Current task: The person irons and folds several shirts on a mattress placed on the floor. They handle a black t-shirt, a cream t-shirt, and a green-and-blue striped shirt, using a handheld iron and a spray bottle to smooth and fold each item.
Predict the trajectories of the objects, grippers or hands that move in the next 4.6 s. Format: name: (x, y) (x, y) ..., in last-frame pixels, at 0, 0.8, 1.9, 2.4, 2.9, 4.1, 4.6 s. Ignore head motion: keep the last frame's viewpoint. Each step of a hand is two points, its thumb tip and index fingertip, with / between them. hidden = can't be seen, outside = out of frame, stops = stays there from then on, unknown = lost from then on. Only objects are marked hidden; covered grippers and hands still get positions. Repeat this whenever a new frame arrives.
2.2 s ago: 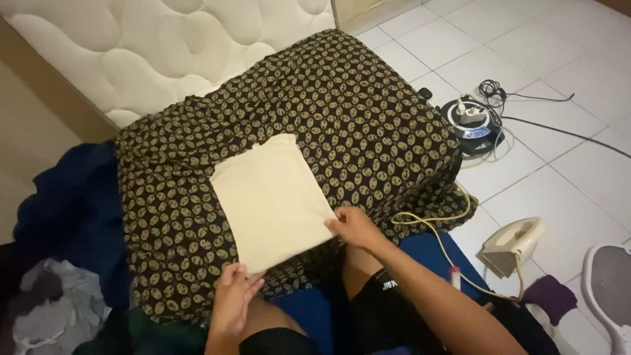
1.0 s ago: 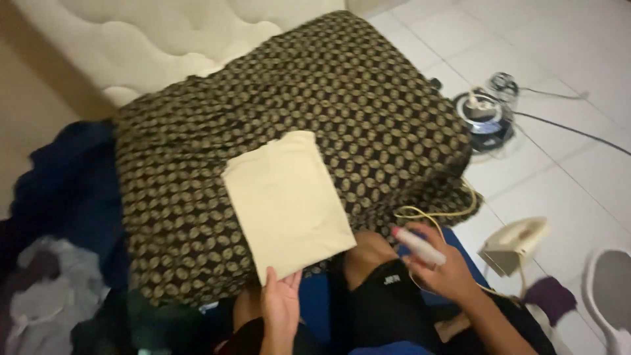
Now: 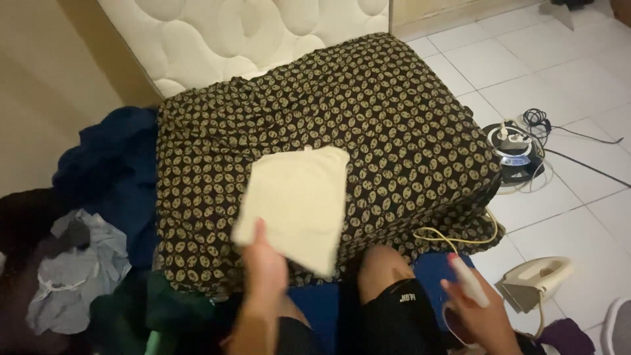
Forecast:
folded cream t-shirt: (296, 207) (278, 160) (323, 180) (484, 270) outside (421, 230) outside
spray bottle with red nozzle: (466, 293) (466, 262) (458, 273) (496, 289) hidden hidden hidden
left hand: (260, 220)/(257, 214) (342, 210)/(327, 190) (261, 224)/(253, 212) unknown
right hand: (445, 283)/(449, 259) (443, 249)/(444, 227) (438, 270)/(448, 248) (465, 291)/(458, 280) outside (445, 223)/(434, 186) (230, 350)/(216, 315)

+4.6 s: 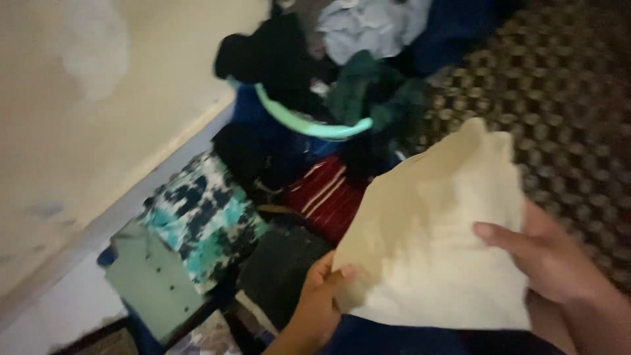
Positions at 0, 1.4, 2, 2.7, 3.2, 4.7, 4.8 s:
folded cream t-shirt: (439, 237) (169, 218) (170, 151) (170, 151) hidden hidden hidden
green-and-blue striped shirt: (375, 99) (375, 99) (375, 99) outside hidden outside outside
left hand: (354, 269)/(353, 248) (205, 251)/(196, 246) (261, 146)/(262, 138) outside unknown
right hand: (476, 225)/(471, 182) (323, 177)/(330, 159) (430, 148)/(425, 142) (545, 92)/(544, 65) unknown

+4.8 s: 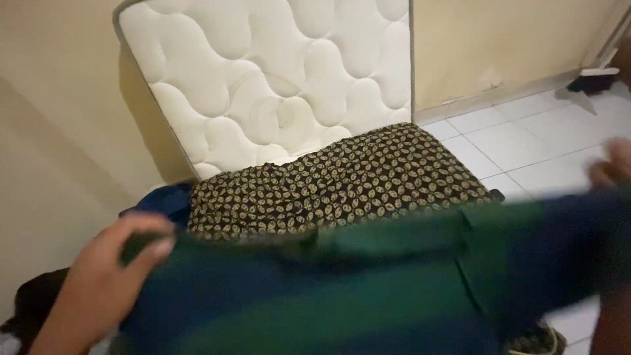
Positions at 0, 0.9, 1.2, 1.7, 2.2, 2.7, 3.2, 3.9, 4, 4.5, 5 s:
green-and-blue striped shirt: (365, 291) (337, 242) (343, 240) (332, 231) (333, 229) (342, 238) (335, 238) (332, 261) (328, 260) (335, 266) (338, 264)
left hand: (168, 240)/(171, 229) (264, 185)/(258, 187) (262, 182)/(259, 184) (259, 167)/(257, 170) (238, 208)/(221, 204) (183, 212)/(185, 218) (194, 219)/(185, 215) (265, 349)/outside (257, 345)/outside outside outside
right hand: (622, 150)/(615, 166) (429, 152)/(425, 139) (455, 162)/(459, 159) (383, 153)/(384, 147) (400, 173)/(404, 159) (449, 153)/(454, 154) (450, 163)/(454, 156) (428, 323)/(439, 327) (432, 322)/(439, 330) (465, 313)/(467, 321) (480, 328)/(483, 324)

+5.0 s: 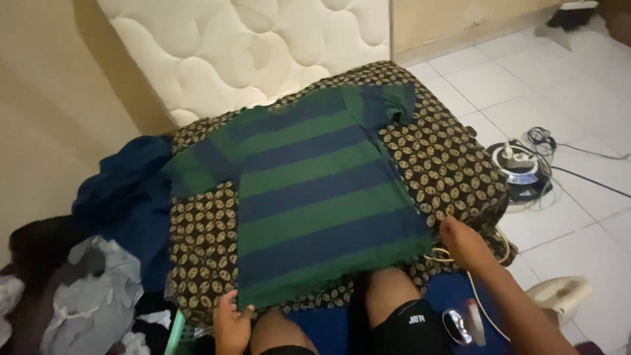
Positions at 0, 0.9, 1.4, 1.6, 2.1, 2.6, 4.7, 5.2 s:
spray bottle with red nozzle: (467, 323) (470, 305) (413, 271) (361, 281) (368, 197) (349, 152) (466, 351) (466, 351)
green-and-blue striped shirt: (317, 192) (318, 175) stops
left hand: (250, 301)/(234, 293) (321, 253)/(313, 226) (275, 267)/(255, 248) (267, 267)/(247, 250) (301, 237)/(290, 217) (312, 237)/(303, 216) unknown
right hand: (442, 234)/(445, 231) (455, 305)/(465, 279) (400, 273)/(396, 258) (348, 279)/(354, 281) (347, 186)/(343, 172) (339, 139)/(338, 129) (556, 291)/(588, 284) (570, 285)/(582, 285)

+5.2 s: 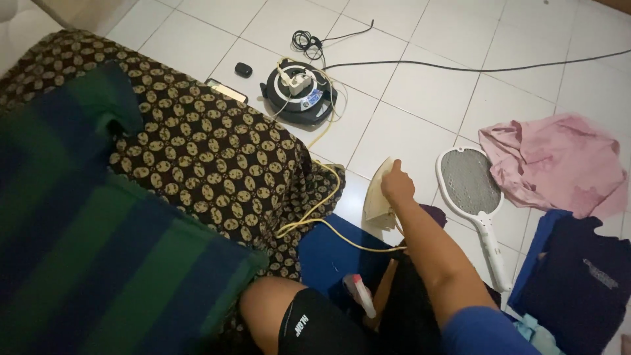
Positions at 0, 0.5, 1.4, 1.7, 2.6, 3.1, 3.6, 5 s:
cream electric iron: (382, 195) (343, 168) outside outside outside (158, 336) (58, 272) outside
right hand: (388, 176)/(394, 168) (346, 163)/(337, 141) outside outside outside (165, 330)/(142, 317) (39, 281)/(28, 251) outside

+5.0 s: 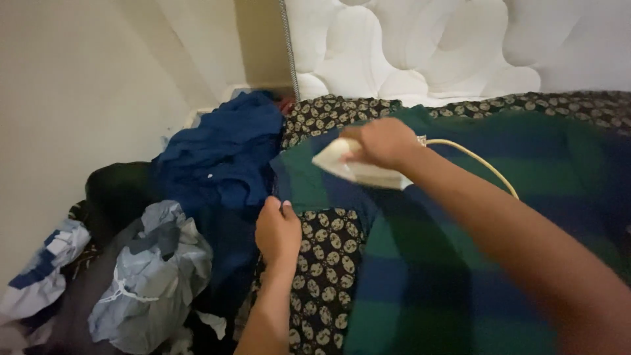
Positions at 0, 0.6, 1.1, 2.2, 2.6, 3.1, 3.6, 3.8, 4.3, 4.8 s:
green-and-blue striped shirt: (483, 242) (483, 242) (483, 242) (483, 242) (483, 242) (483, 242) (483, 242) (483, 242) (483, 242) (488, 269)
cream electric iron: (363, 164) (341, 160) (470, 164) outside outside (535, 188) (423, 211) (450, 261) (538, 207) (538, 207)
left hand: (282, 203)/(285, 217) (274, 216)/(282, 226) (274, 215)/(277, 227) (474, 278)/(466, 238) (454, 277)/(458, 237) (508, 310)/(493, 259) outside outside (367, 331)/(356, 325) (384, 273)/(373, 282)
right hand: (342, 157)/(343, 138) (312, 147)/(327, 135) (443, 143)/(459, 135) outside outside (510, 178)/(515, 153) (403, 208)/(401, 188) (433, 259)/(429, 230) (462, 210)/(466, 204) (406, 253)/(410, 255)

